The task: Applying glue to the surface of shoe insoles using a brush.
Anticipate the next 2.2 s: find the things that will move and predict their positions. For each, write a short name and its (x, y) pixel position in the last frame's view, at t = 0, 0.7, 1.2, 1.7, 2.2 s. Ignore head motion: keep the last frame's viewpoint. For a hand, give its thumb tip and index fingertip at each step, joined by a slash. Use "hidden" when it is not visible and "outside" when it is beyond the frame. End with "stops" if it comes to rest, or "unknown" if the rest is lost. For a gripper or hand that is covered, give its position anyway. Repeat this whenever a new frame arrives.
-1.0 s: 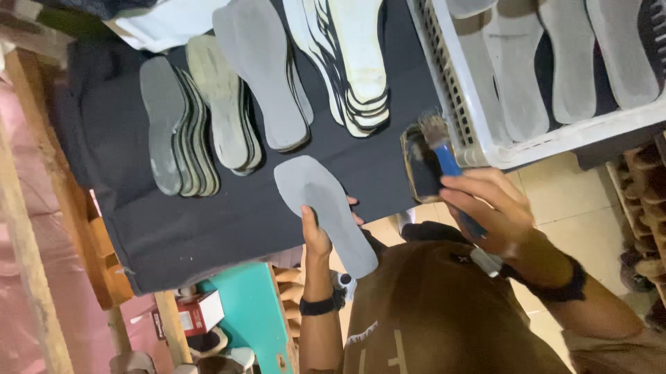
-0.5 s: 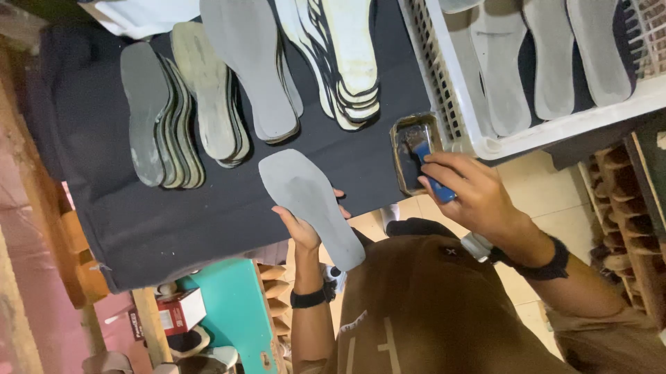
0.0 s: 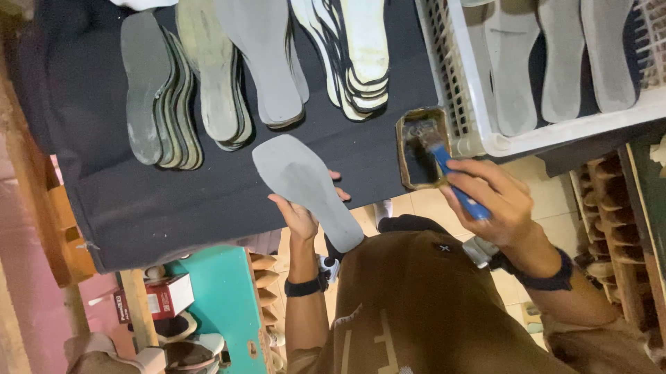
blue-handled glue brush: (450, 172) (455, 180) (366, 198) (304, 234) (286, 204)
left hand: (265, 195)/(324, 170) (270, 186)/(321, 161) (279, 178)/(331, 167) (267, 175)/(322, 162) (264, 176)/(318, 170)
right hand: (442, 186)/(450, 175) (454, 187)/(457, 180) (371, 210)/(366, 198) (309, 246)/(296, 238) (289, 213)/(278, 206)

